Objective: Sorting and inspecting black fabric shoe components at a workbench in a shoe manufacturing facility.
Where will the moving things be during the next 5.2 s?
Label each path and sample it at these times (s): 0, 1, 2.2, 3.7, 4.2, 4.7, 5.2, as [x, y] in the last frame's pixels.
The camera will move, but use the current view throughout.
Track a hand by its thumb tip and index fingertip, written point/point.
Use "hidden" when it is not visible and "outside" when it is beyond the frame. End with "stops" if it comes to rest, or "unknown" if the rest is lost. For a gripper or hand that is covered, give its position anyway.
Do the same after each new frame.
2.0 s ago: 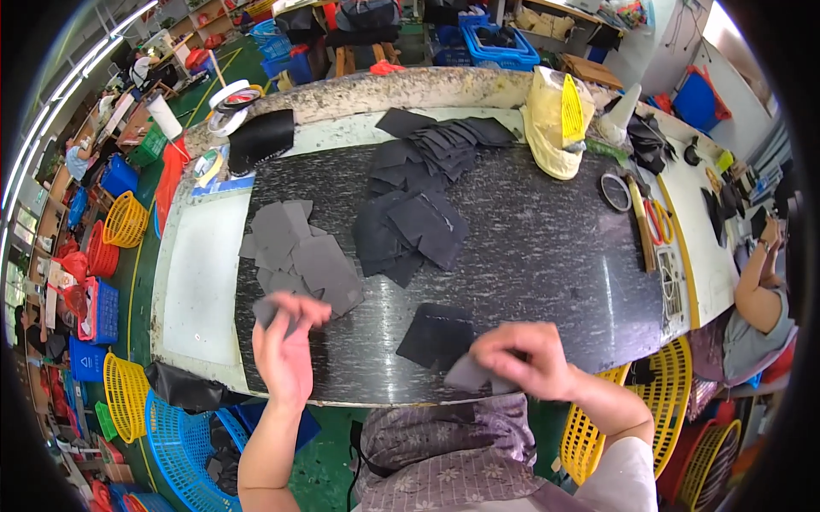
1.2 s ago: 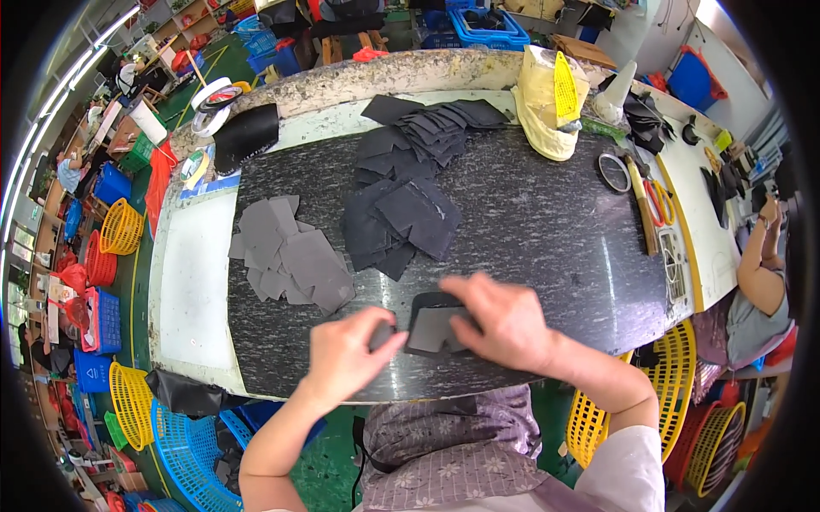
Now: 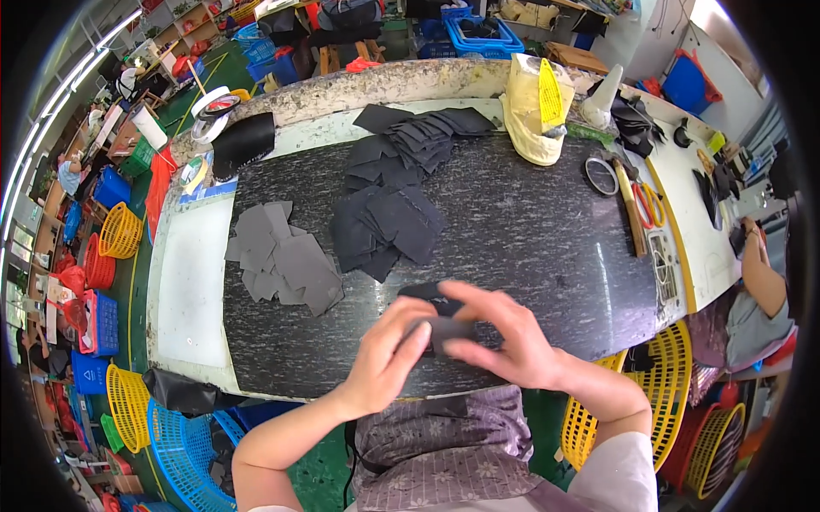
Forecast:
black notched fabric piece: [407, 220] [396, 215] [422, 312] [422, 312] [422, 312] hidden hidden
grey notched fabric piece: [307, 268] [307, 268] [315, 275] [426, 318] [432, 319] hidden hidden
black notched fabric piece: hidden hidden hidden [407, 220] [436, 196] [415, 339] [415, 339]
grey notched fabric piece: hidden hidden hidden [310, 268] [310, 268] [310, 274] [372, 320]
left hand: [417, 321]/[426, 310] [397, 287]/[387, 228] [318, 289]/[305, 281] [402, 327]/[397, 309] [425, 289]/[420, 242] [307, 271]/[298, 258] [360, 330]/[337, 296]
right hand: [456, 346]/[451, 285] [425, 242]/[417, 232] [376, 291]/[342, 274] [433, 272]/[429, 246] [465, 198]/[456, 192] [367, 297]/[354, 273] [382, 325]/[361, 276]

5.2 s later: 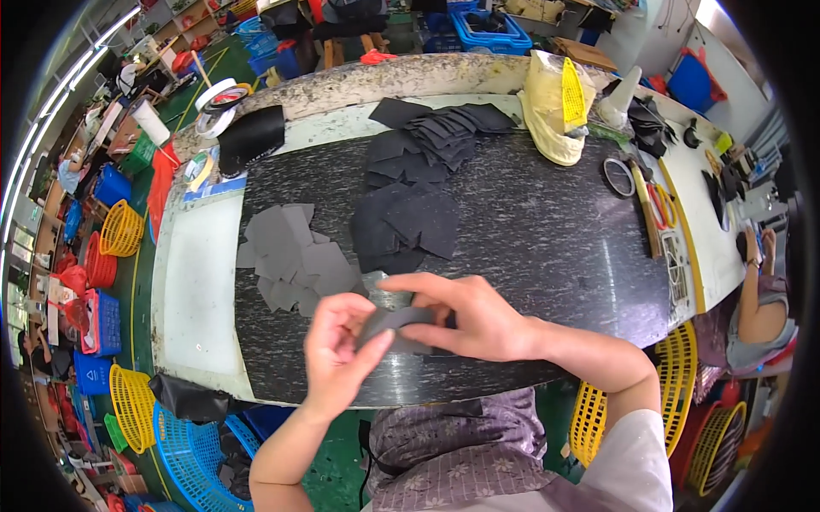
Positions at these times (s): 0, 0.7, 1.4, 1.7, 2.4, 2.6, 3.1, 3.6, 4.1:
grey notched fabric piece: [397, 328] [450, 320] hidden hidden hidden hidden hidden hidden hidden
black notched fabric piece: [423, 221] [421, 219] [447, 326] [447, 326] [447, 326] [447, 326] [447, 326] hidden hidden
grey notched fabric piece: hidden hidden [324, 277] [321, 280] [415, 373] [447, 401] [451, 319] [515, 263] [577, 232]
left hand: [384, 337]/[359, 303] [410, 292]/[400, 249] [292, 268]/[293, 230] [305, 273]/[308, 241] [299, 275]/[304, 241] [402, 381]/[401, 335] [436, 327]/[434, 278] [407, 319]/[389, 293] [420, 297]/[419, 262]
right hand: [408, 332]/[384, 281] [444, 245]/[435, 205] [387, 293]/[373, 258] [353, 293]/[353, 282] [432, 465]/[406, 468] [451, 404]/[423, 369] [461, 313]/[459, 289] [525, 284]/[531, 232] [424, 225]/[416, 215]

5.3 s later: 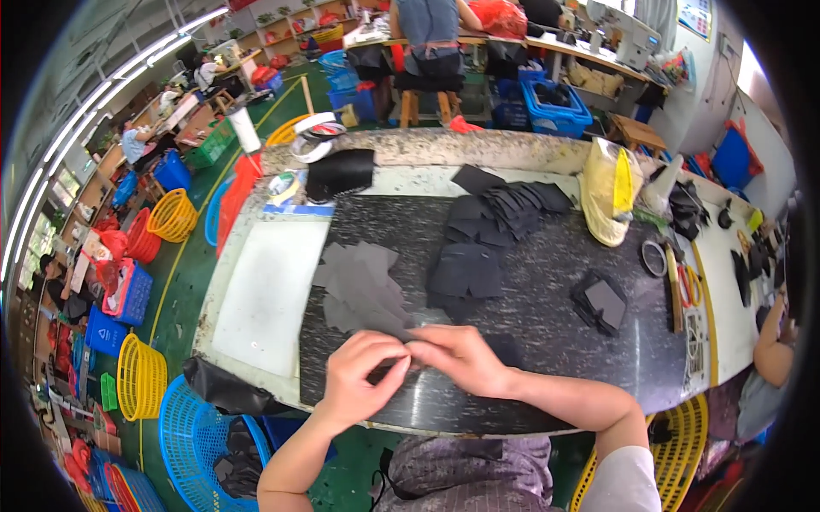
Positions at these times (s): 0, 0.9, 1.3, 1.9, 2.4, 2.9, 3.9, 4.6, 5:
grey notched fabric piece: [410, 333] [491, 370] [488, 368] [489, 368] hidden hidden hidden hidden hidden
grey notched fabric piece: hidden [446, 379] [439, 363] [479, 312] [489, 367] [485, 366] hidden hidden hidden
black notched fabric piece: [466, 271] [466, 271] [466, 271] [532, 202] [486, 340] [486, 340] hidden hidden hidden
left hand: [388, 350]/[388, 346] [469, 380]/[452, 377] [458, 367]/[435, 356] [470, 310]/[474, 295] [474, 372]/[460, 324] [458, 366]/[466, 354] [361, 307]/[357, 288] [369, 319]/[366, 314] [362, 300]/[358, 283]
right hand: [412, 351]/[404, 340] [507, 375]/[504, 346] [505, 350]/[503, 336] [536, 241]/[534, 233] [506, 369]/[502, 332] [505, 326]/[503, 308] [433, 344]/[421, 318] [395, 339]/[382, 325] [398, 345]/[387, 326]

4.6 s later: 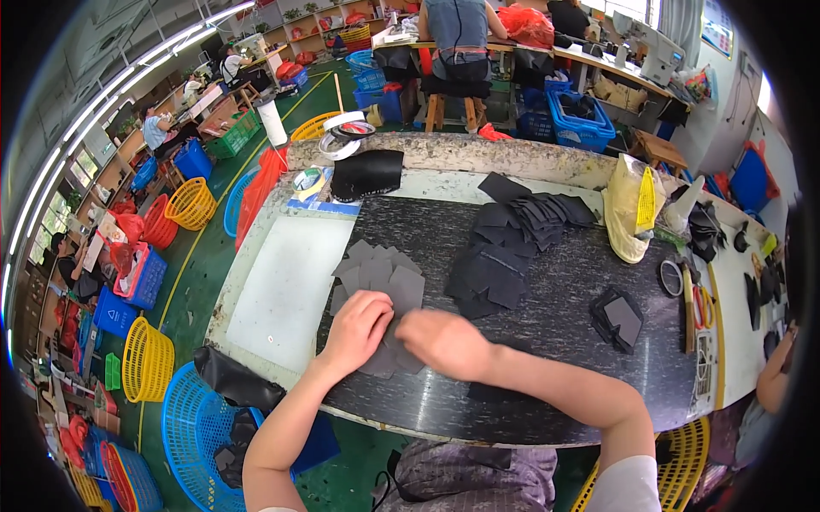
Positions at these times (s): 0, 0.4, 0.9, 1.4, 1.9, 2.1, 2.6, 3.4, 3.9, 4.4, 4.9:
grey notched fabric piece: hidden hidden [404, 338] [492, 379] [508, 374] [508, 374] [508, 374] hidden hidden hidden hidden
black notched fabric piece: hidden hidden hidden [494, 274] [494, 274] [492, 270] [515, 250] [508, 346] stops
grey notched fabric piece: hidden hidden hidden hidden hidden hidden hidden hidden [301, 234] [501, 369] [499, 366]
left hand: [390, 317]/[388, 313] [384, 298]/[381, 281] [397, 363]/[398, 358] [467, 388]/[460, 360] [484, 384]/[481, 374] [489, 374]/[482, 361] [496, 325]/[497, 305] [397, 328]/[402, 315] [289, 255]/[294, 256] [465, 375]/[467, 342] [472, 372]/[478, 334]
right hand: [415, 339]/[404, 325] [417, 345]/[408, 326] [401, 330]/[397, 277] [501, 375]/[492, 354] [528, 338]/[528, 313] [505, 303]/[499, 279] [544, 261]/[539, 251] [424, 368]/[419, 345] [411, 363]/[409, 340] [510, 365]/[502, 363] [504, 369]/[505, 332]

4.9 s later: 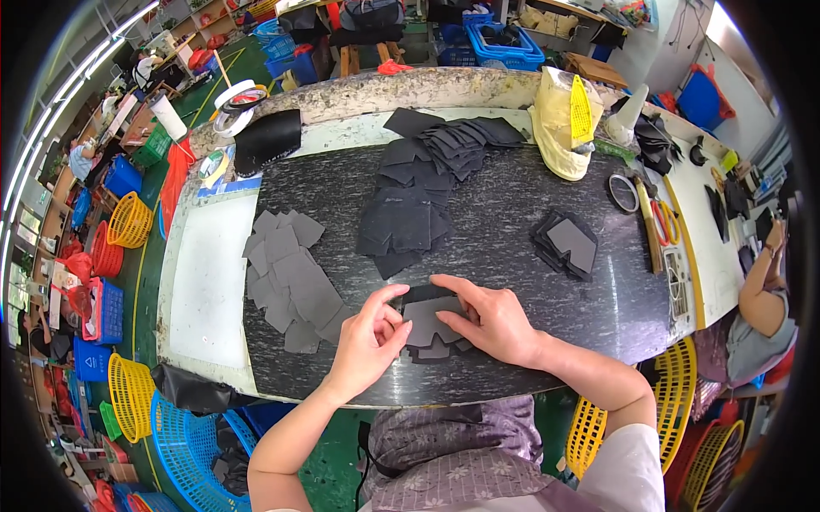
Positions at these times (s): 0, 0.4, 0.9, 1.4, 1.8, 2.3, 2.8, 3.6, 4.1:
black notched fabric piece: [395, 223] [395, 223] [401, 184] [406, 349] [406, 349] [406, 349] [406, 349] [406, 349] hidden
grey notched fabric piece: hidden hidden hidden [313, 294] [324, 294] [328, 310] [424, 409] [441, 318] [566, 226]
left hand: [408, 329]/[405, 287] [400, 312]/[392, 304] [419, 279]/[418, 251] [312, 308]/[290, 251] [322, 319]/[304, 261] [320, 325]/[313, 284] [366, 368]/[364, 330] [413, 317]/[418, 304] [408, 304]/[400, 266]
right hand: [444, 320]/[435, 279] [447, 271]/[436, 240] [440, 196]/[432, 185] [380, 308]/[367, 280] [332, 296]/[332, 292] [332, 303]/[328, 285] [430, 412]/[409, 391] [443, 310]/[450, 270] [556, 243]/[562, 204]

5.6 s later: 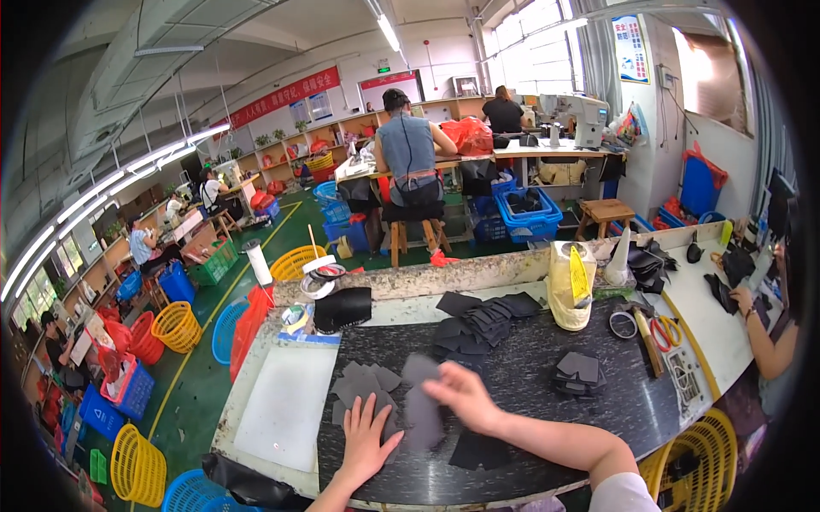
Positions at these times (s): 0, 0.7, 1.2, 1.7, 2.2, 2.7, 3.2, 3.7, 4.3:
grey notched fabric piece: [422, 388] [486, 458] [499, 456] [484, 450] [484, 450] [484, 450] hidden hidden hidden
grey notched fabric piece: hidden [431, 452] [430, 459] [442, 463] [441, 459] [464, 455] [490, 449] stops
black notched fabric piece: hidden hidden [463, 374] [463, 374] [463, 374] [459, 372] [482, 413] [482, 413] hidden
black notched fabric piece: hidden hidden hidden hidden hidden hidden [456, 377] [456, 377] [505, 322]
left hand: [403, 436]/[388, 407] [451, 455]/[450, 446] [453, 459]/[435, 460] [461, 458]/[455, 454] [455, 460]/[451, 448] [457, 405]/[456, 399] [475, 435]/[479, 428] [474, 452]/[475, 438] [472, 425]/[465, 400]
right hand: [427, 390]/[428, 387] [486, 446]/[480, 445] [495, 438]/[491, 437] [492, 454]/[491, 436] [482, 398]/[476, 380] [480, 375]/[475, 366] [498, 453]/[492, 415] [492, 435]/[489, 417] [510, 356]/[505, 348]

